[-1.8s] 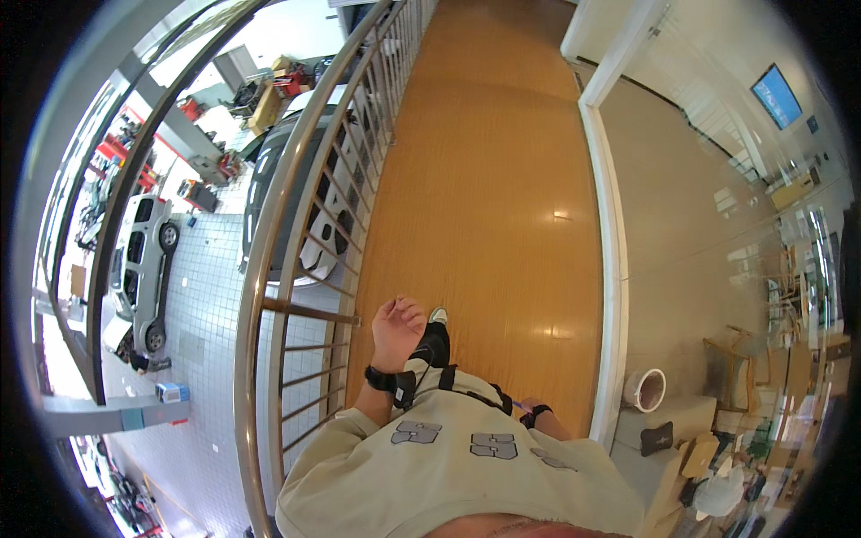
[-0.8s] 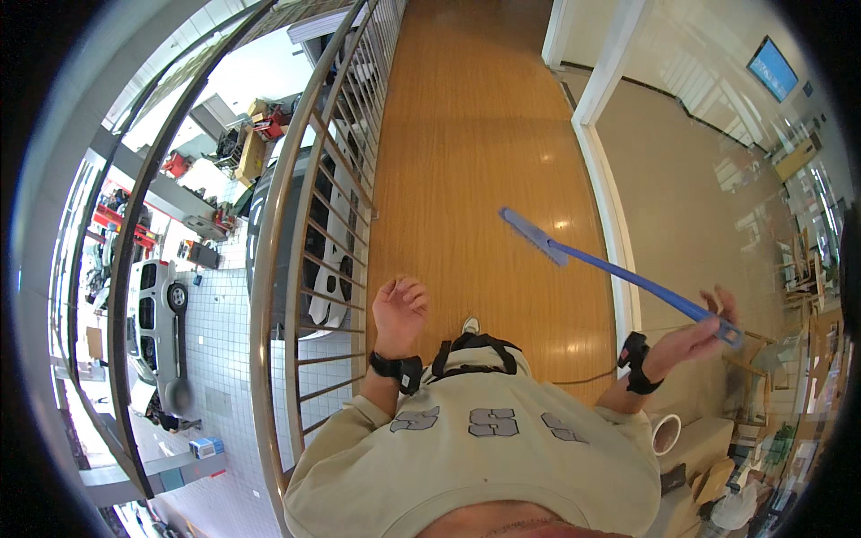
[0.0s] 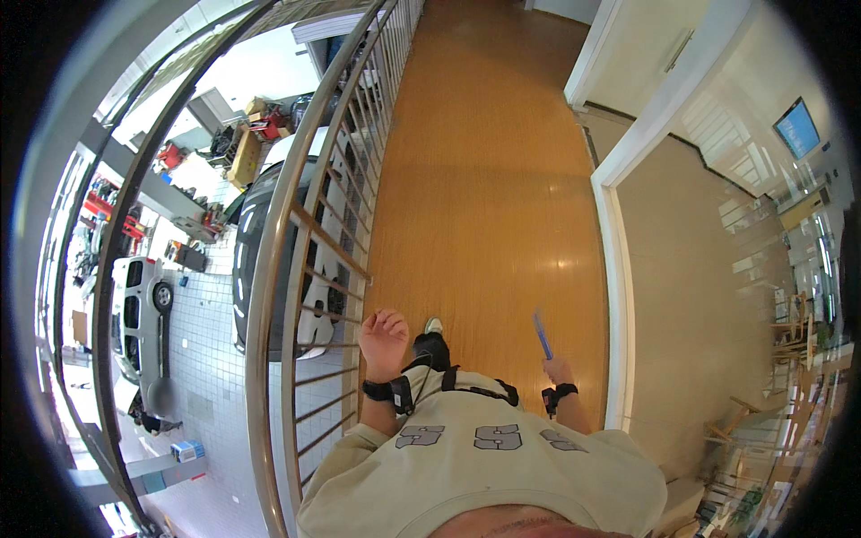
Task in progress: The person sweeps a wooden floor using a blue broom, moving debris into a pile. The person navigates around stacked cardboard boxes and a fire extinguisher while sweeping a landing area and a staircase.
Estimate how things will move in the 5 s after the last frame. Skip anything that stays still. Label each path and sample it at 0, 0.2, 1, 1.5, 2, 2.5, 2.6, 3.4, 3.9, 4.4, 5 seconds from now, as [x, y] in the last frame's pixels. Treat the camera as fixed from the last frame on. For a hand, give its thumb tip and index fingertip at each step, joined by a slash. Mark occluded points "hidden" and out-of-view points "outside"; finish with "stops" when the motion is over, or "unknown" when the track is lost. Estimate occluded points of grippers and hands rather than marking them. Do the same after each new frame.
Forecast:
blue broom: [543, 339] [542, 282] [534, 130] [536, 108] [525, 69] [530, 62] [531, 56] [518, 25] [523, 25] [534, 13] [539, 10]
left hand: [374, 313]/[376, 313] [381, 240]/[384, 238] [434, 92]/[437, 89] [448, 71]/[450, 69] [447, 27]/[449, 26] [456, 18]/[458, 16] [458, 9]/[459, 8] outside outside outside outside
right hand: [545, 357]/[546, 366] [547, 298]/[551, 309] [528, 130]/[532, 141] [533, 112]/[537, 121] [519, 67]/[521, 75] [526, 63]/[528, 68] [526, 56]/[527, 62] [515, 25]/[517, 28] [518, 25]/[519, 26] [531, 12]/[531, 14] [536, 8]/[537, 11]

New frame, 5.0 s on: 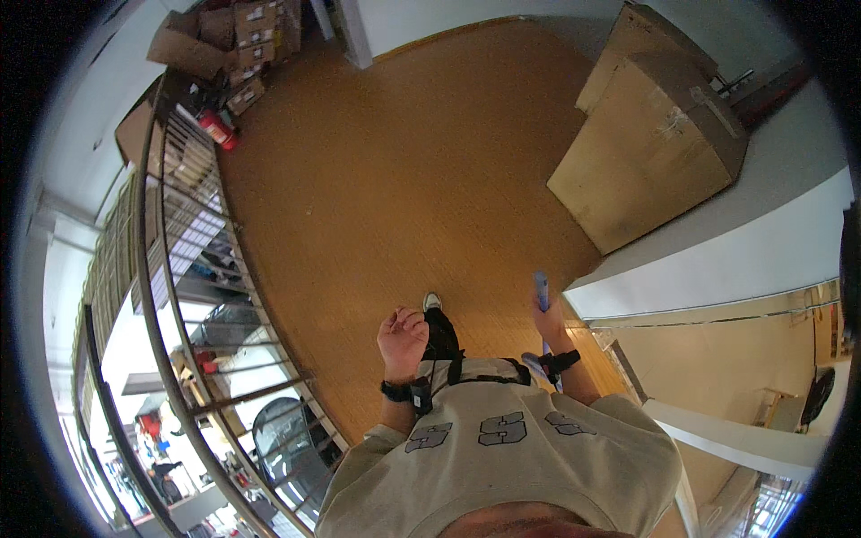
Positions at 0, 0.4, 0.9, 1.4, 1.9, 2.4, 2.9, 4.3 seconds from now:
blue broom: [543, 300] [521, 272] [479, 164] [439, 99] [402, 69] [357, 49] [342, 35] [310, 23]
left hand: [395, 313]/[397, 314] [376, 201]/[379, 199] [363, 147]/[366, 144] [342, 108]/[343, 103] [317, 89]/[318, 85] [307, 70]/[307, 66] [298, 48]/[299, 45] [270, 33]/[270, 32]
right hand: [532, 298]/[539, 308] [526, 232]/[530, 247] [485, 146]/[487, 157] [445, 87]/[450, 96] [407, 59]/[409, 64] [368, 39]/[366, 47] [348, 29]/[349, 34] [318, 22]/[319, 24]

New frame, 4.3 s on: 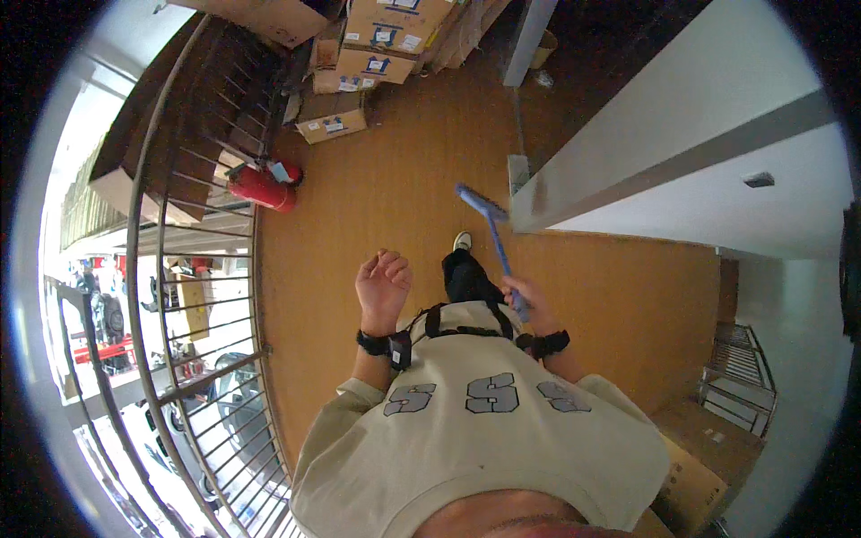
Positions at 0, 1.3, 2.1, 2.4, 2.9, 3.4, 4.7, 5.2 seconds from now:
blue broom: [496, 242] [500, 108] [523, 80] [521, 79] [497, 92] [439, 96] [411, 81] [385, 100]
left hand: [374, 257]/[376, 256] [384, 31]/[388, 28] [401, 11]/[406, 9] [401, 17]/[406, 13] [393, 36]/[397, 32] [342, 97]/[345, 90] [301, 124]/[301, 116] [310, 132]/[308, 126]
right hand: [512, 281]/[511, 291] [506, 127]/[501, 135] [524, 93]/[520, 97] [519, 94]/[518, 95] [493, 120]/[501, 119] [446, 124]/[451, 121] [427, 95]/[432, 93] [404, 117]/[410, 117]

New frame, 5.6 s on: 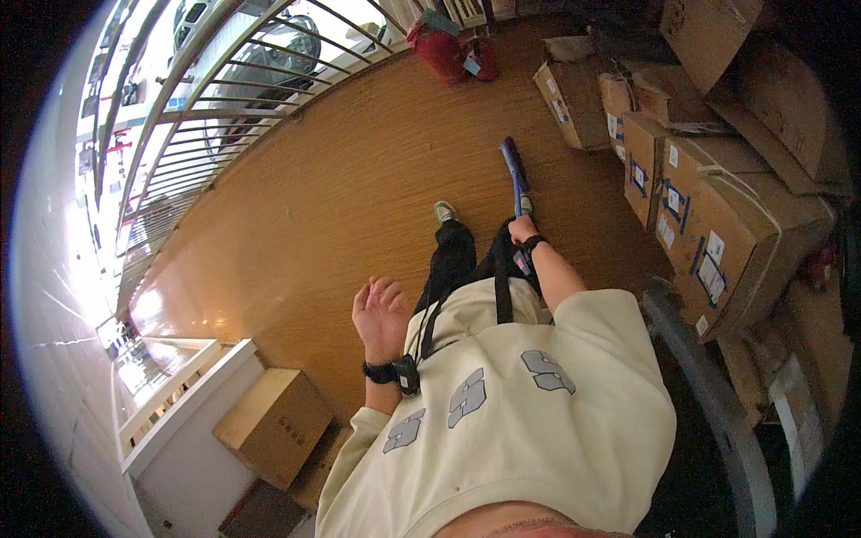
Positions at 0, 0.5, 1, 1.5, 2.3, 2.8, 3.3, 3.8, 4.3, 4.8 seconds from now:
blue broom: [517, 184] [520, 176] [553, 143] [526, 135] [495, 143] [520, 160] [419, 171] [363, 183] [414, 150] [427, 160]
left hand: [365, 287]/[368, 284] [300, 263]/[299, 262] [329, 258]/[330, 255] [348, 247]/[351, 240] [339, 270]/[339, 263] [319, 292]/[319, 288] [298, 340]/[296, 336] [295, 344]/[291, 340] [256, 279]/[252, 275] [245, 284]/[243, 281]
right hand: [502, 233]/[506, 242] [529, 207]/[525, 214] [556, 185]/[555, 189] [524, 177]/[521, 182] [524, 177]/[530, 186] [521, 183]/[523, 190] [423, 205]/[425, 212] [382, 210]/[382, 211] [443, 167]/[445, 168] [439, 181]/[439, 189]

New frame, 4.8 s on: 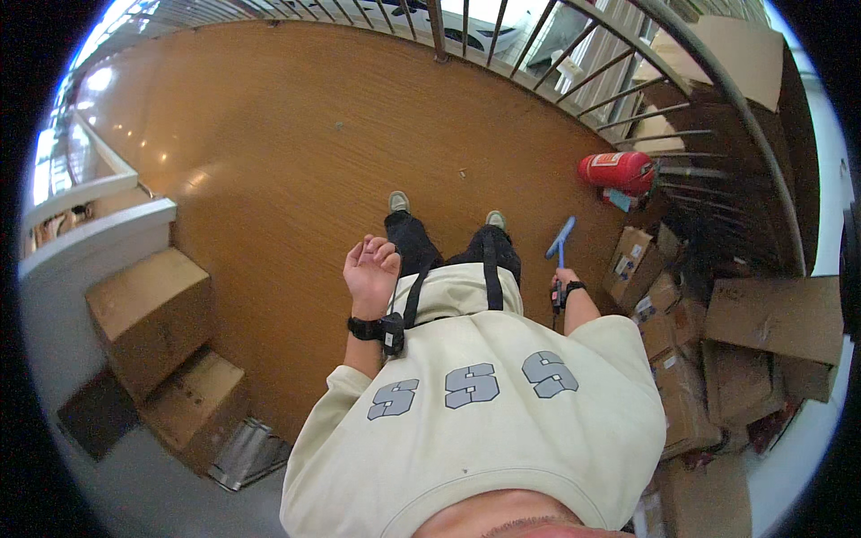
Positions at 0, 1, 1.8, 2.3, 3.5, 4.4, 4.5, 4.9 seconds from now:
blue broom: [561, 247] [419, 158] [563, 138] [498, 99] [512, 112] [390, 84] [378, 78] [410, 92]
left hand: [361, 244]/[367, 241] [273, 206]/[276, 202] [299, 157]/[304, 149] [300, 162]/[306, 153] [271, 147]/[275, 139] [212, 153]/[213, 146] [214, 149]/[214, 142] [213, 137]/[212, 131]
right hand: [556, 270]/[552, 275] [425, 197]/[426, 205] [556, 165]/[553, 168] [481, 139]/[486, 144] [495, 150]/[498, 159] [397, 122]/[400, 124] [398, 110]/[401, 112] [431, 125]/[434, 128]

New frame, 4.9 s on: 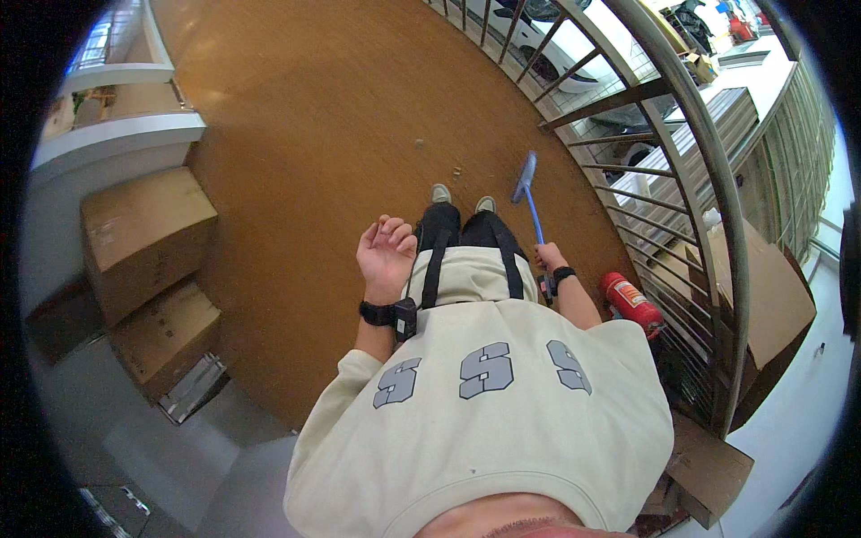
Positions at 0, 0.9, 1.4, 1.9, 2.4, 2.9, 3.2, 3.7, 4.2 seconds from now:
blue broom: [531, 203] [489, 197] [444, 150] [511, 161] [552, 183] [475, 98] [453, 76] [528, 147] [537, 165]
left hand: [375, 224]/[380, 223] [340, 201]/[347, 199] [338, 181]/[345, 179] [339, 141]/[347, 137] [326, 155]/[334, 148] [329, 182]/[336, 176] [326, 169]/[333, 163] [341, 135]/[348, 129] [328, 148]/[334, 143]
right hand: [535, 245]/[538, 251] [457, 231]/[460, 235] [424, 188]/[425, 192] [502, 211]/[501, 217] [525, 197]/[524, 199] [451, 140]/[455, 140] [458, 120]/[460, 123] [526, 187]/[529, 190] [530, 183]/[530, 186]

